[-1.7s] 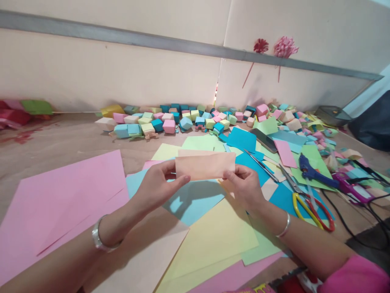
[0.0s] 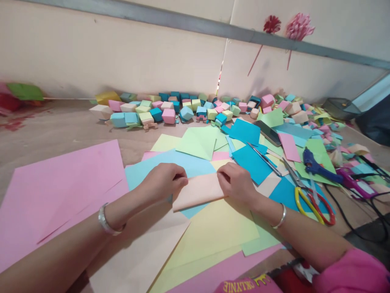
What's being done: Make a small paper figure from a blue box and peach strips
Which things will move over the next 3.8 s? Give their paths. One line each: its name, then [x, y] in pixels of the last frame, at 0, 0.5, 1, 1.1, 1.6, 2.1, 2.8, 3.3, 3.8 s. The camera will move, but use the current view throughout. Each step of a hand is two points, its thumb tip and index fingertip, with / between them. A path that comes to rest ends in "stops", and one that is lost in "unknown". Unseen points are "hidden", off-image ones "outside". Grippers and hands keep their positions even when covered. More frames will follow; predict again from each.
left hand: [187, 180]/[185, 186] [187, 178]/[185, 187] [202, 186]/[200, 187] [202, 186]/[201, 185] [204, 185]/[205, 184] [200, 184]/[204, 185] [206, 187]/[204, 185] [202, 198]/[204, 185] [184, 204]/[198, 179]
right hand: [222, 174]/[219, 178] [220, 174]/[221, 183] [221, 175]/[222, 183] [221, 175]/[222, 183] [209, 191]/[209, 194] [214, 210]/[206, 203] [224, 207]/[218, 205] [223, 208]/[220, 211] [224, 205]/[222, 211]

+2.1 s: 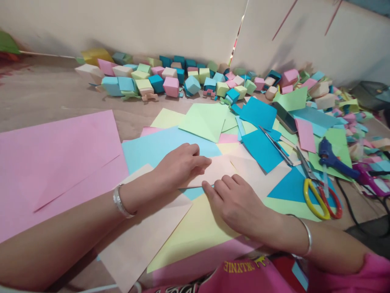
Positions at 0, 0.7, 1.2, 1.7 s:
left hand: [203, 167]/[207, 168] [209, 171]/[207, 168] [204, 181]/[207, 168] [184, 186]/[201, 162]
right hand: [216, 195]/[208, 187] [227, 192]/[220, 189] [226, 193]/[221, 195] [227, 190]/[225, 195]

